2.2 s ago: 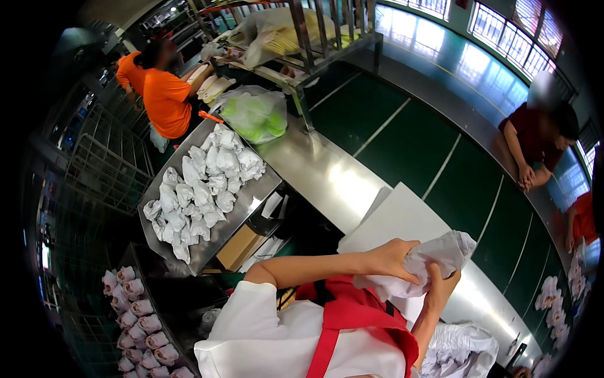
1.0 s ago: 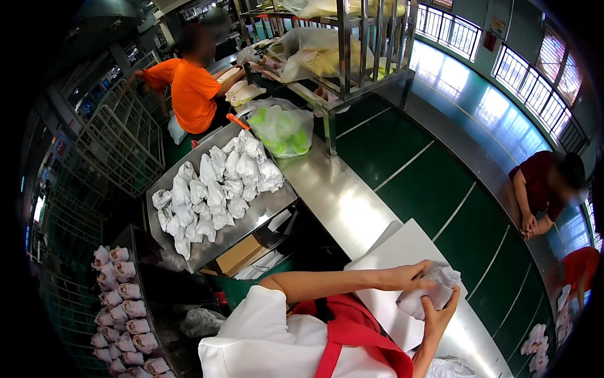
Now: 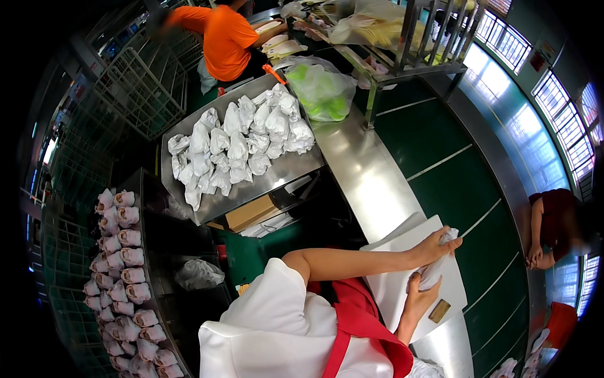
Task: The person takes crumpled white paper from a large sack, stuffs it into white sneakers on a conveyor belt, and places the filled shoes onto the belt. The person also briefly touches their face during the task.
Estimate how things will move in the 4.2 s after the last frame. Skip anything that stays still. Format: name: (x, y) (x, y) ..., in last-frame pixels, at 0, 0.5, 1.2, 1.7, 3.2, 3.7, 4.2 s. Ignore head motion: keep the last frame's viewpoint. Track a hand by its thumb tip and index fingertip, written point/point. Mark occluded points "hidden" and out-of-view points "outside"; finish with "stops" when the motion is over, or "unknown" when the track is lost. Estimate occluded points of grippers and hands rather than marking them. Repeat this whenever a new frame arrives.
white paper stuffing wad: (436, 261) (291, 103) (259, 106) hidden hidden hidden hidden
white wrapping paper sheet: (409, 279) (409, 279) (409, 279) (409, 279) (408, 312) (400, 360) (419, 340)
crumpled white paper: hidden hidden hidden hidden outside (413, 372) (433, 359)
left hand: (457, 250)/(452, 240) (303, 120)/(288, 99) (265, 110)/(257, 101) (416, 263)/(422, 264) (430, 318)/(433, 314) (417, 366)/(425, 367) (441, 343)/(449, 342)
right hand: (421, 273)/(436, 269) (437, 272)/(457, 266) (440, 312)/(450, 314) (436, 307)/(444, 306) outside outside outside

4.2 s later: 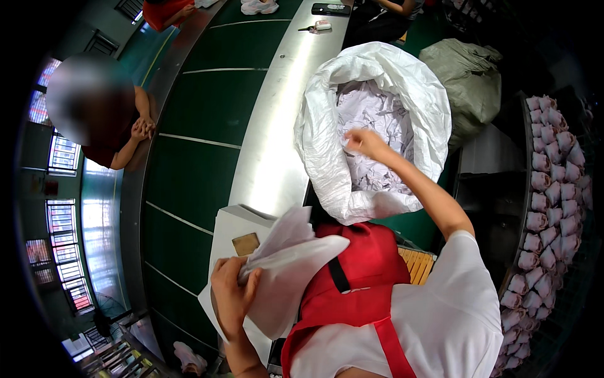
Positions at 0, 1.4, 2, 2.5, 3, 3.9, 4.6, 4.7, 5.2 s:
white wrapping paper sheet: (283, 282) (293, 300) (301, 305) (274, 333) (249, 288) (258, 302) (238, 298) (239, 297) (234, 297)
crumpled white paper: (283, 236) (294, 258) hidden hidden hidden hidden hidden hidden hidden
crumpled white paper: hidden (376, 123) (283, 290) (229, 339) hidden hidden hidden hidden hidden
left hand: (260, 270)/(250, 262) (273, 294)/(262, 288) (265, 308)/(251, 310) (235, 351)/(199, 327) (268, 315)/(233, 307) (239, 317)/(238, 293) (219, 321)/(217, 310) (213, 320)/(212, 306) (204, 317)/(218, 310)
right hand: (348, 153)/(346, 146) (390, 125)/(391, 117) (254, 297)/(252, 286) (265, 347)/(221, 319) (241, 320)/(221, 298) (256, 341)/(235, 338) (255, 329)/(228, 311) (252, 327)/(230, 311) (256, 315)/(238, 303)

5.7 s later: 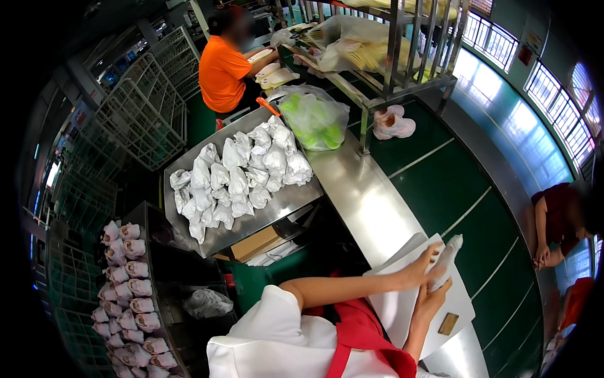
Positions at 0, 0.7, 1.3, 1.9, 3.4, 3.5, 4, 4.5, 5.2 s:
white wrapping paper sheet: (444, 264) (274, 133) hidden hidden hidden hidden hidden hidden hidden
white wrapping paper sheet: (408, 298) (408, 298) (408, 298) (409, 295) (400, 337) (401, 341) (398, 347) (412, 328) (403, 336)
crumpled white paper: hidden hidden hidden hidden outside outside (435, 367) (450, 354) (440, 363)
left hand: (442, 266)/(439, 246) (271, 132)/(263, 122) (328, 132)/(326, 116) (431, 307)/(438, 310) (431, 362)/(431, 358) (423, 372)/(425, 369) (435, 366)/(444, 364) (452, 346)/(459, 339) (440, 357)/(450, 351)
right hand: (418, 280)/(441, 270) (439, 316)/(457, 308) (443, 319)/(456, 320) (435, 320)/(437, 322) outside outside (432, 364)/(439, 356) outside outside

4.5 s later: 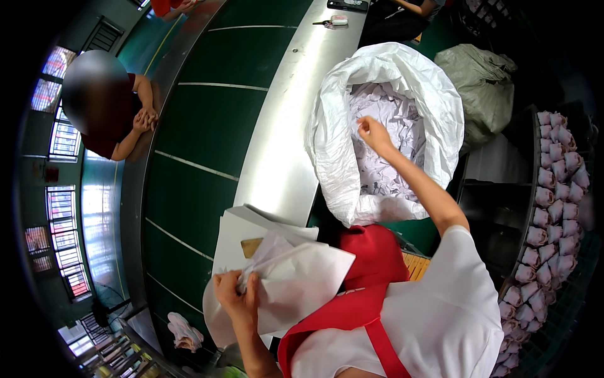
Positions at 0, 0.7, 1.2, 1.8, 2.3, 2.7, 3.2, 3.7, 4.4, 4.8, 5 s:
white wrapping paper sheet: (283, 288) (297, 291) (314, 306) (259, 337) (255, 292) (256, 275) (268, 309) (244, 289) (226, 304) (249, 273) (272, 266)
white sneaker: (189, 332) (189, 332) (189, 332) (189, 332) (189, 332) (189, 332) (189, 332) (189, 332) (189, 332) (179, 313) (188, 303)
white sneaker: (180, 337) (180, 337) (180, 337) (180, 337) (180, 337) (180, 337) (180, 337) (180, 337) (180, 337) (177, 330) (182, 319)
crumpled white paper: (269, 251) (286, 258) (305, 301) hidden hidden hidden hidden hidden hidden hidden hidden
crumpled white paper: hidden (372, 116) (348, 146) (217, 341) hidden hidden hidden hidden hidden hidden hidden
left hand: (258, 274)/(245, 275) (277, 275)/(262, 273) (301, 312)/(278, 310) (234, 343)/(202, 344) (271, 334)/(220, 334) (278, 318)/(245, 311) (220, 325)/(232, 307) (240, 336)/(225, 318) (205, 327)/(209, 319) (180, 324)/(178, 331) (187, 318)/(185, 323)
right hand: (358, 133)/(356, 123) (386, 120)/(385, 111) (350, 176)/(353, 171) (268, 349)/(214, 330) (250, 323)/(234, 306) (246, 311)/(232, 299) (284, 343)/(273, 348) (254, 321)/(228, 298) (244, 333)/(220, 319) (254, 303)/(245, 289) (272, 298)/(264, 282)

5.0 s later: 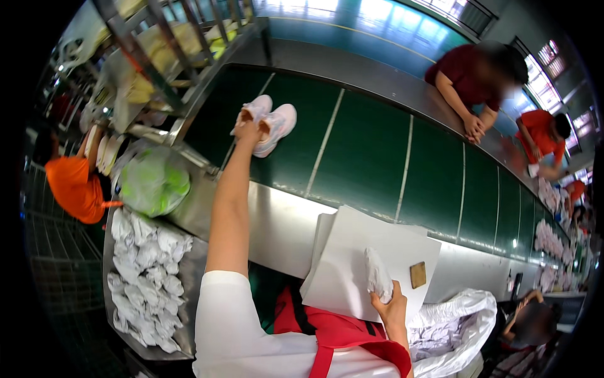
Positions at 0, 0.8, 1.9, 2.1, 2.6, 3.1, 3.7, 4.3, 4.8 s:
white wrapping paper sheet: (378, 276) (415, 214) hidden hidden hidden hidden hidden hidden hidden
white wrapping paper sheet: (363, 266) (363, 266) (363, 266) (363, 266) (367, 264) (361, 267) (354, 288) (372, 305) (384, 323)
white sneaker: (276, 129) (394, 177) (395, 179) (397, 180) (419, 195) stops
white sneaker: (252, 114) (376, 163) stops
crumpled white paper: hidden hidden hidden hidden hidden hidden hidden (434, 330) (448, 313)
left hand: (259, 126)/(248, 118) (397, 171)/(399, 164) (401, 174)/(404, 170) (403, 171)/(405, 168) (393, 275)/(400, 275) (389, 261)/(401, 262) (396, 309)/(400, 305) (411, 322)/(417, 320) (432, 321)/(428, 318)
right hand: (373, 294)/(387, 284) (410, 228)/(425, 222) (398, 179)/(405, 171) (405, 180)/(411, 172) (409, 271)/(417, 266) (408, 272)/(416, 264) (423, 344)/(425, 346) (441, 334)/(440, 331) (443, 331)/(447, 311)

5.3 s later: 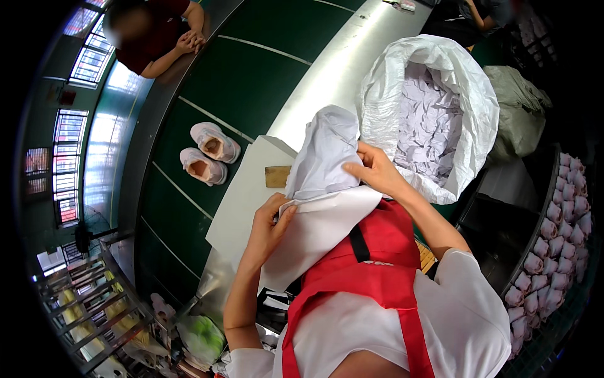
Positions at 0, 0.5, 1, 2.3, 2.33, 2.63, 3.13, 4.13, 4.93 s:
white wrapping paper sheet: (316, 227) (259, 251) (254, 268) (277, 254) (277, 255) (276, 258) (287, 255) (292, 274) (269, 264)
crumpled white paper: (324, 156) (259, 211) (242, 228) (271, 205) (271, 206) (270, 208) (278, 212) (234, 245) hidden
crumpled white paper: hidden hidden hidden hidden hidden (451, 131) (435, 115) (362, 86) (213, 252)
left hand: (296, 209)/(291, 214) (282, 242)/(281, 240) (281, 281)/(279, 276) (256, 226)/(251, 228) (256, 226)/(250, 229) (255, 229)/(250, 233) (259, 235)/(256, 234) (295, 290)/(294, 279) (217, 273)/(187, 239)
right hand: (345, 168)/(344, 166) (310, 209)/(298, 200) (297, 229)/(284, 219) (434, 141)/(442, 138) (442, 141)/(454, 138) (459, 135)/(463, 135) (449, 113)/(452, 111) (372, 94)/(376, 91) (257, 282)/(221, 226)

